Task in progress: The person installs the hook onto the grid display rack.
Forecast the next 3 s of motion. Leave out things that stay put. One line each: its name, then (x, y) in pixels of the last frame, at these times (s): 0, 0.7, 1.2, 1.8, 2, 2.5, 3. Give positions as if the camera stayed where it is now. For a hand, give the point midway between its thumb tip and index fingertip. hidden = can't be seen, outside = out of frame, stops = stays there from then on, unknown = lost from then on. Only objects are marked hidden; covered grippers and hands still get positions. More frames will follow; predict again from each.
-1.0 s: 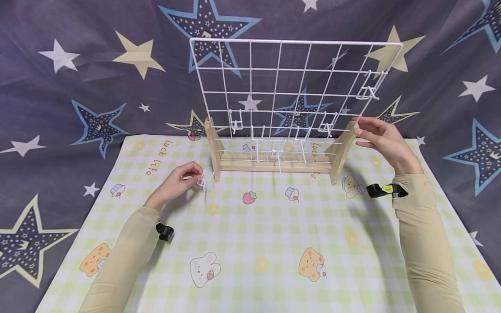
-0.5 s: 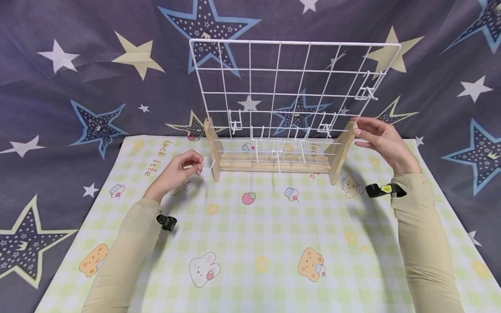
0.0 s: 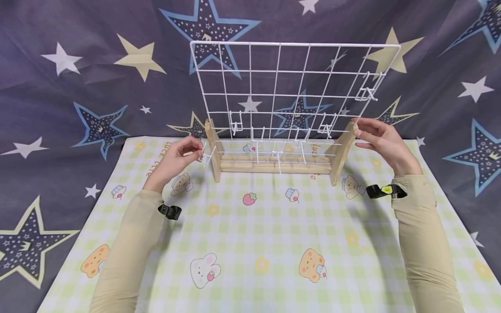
white wire hook: (207, 157) (213, 135) (211, 127) (205, 102) (206, 96) (206, 92) hidden
left hand: (197, 151) (204, 129) (202, 119) (194, 96) (194, 87) (194, 83) unknown

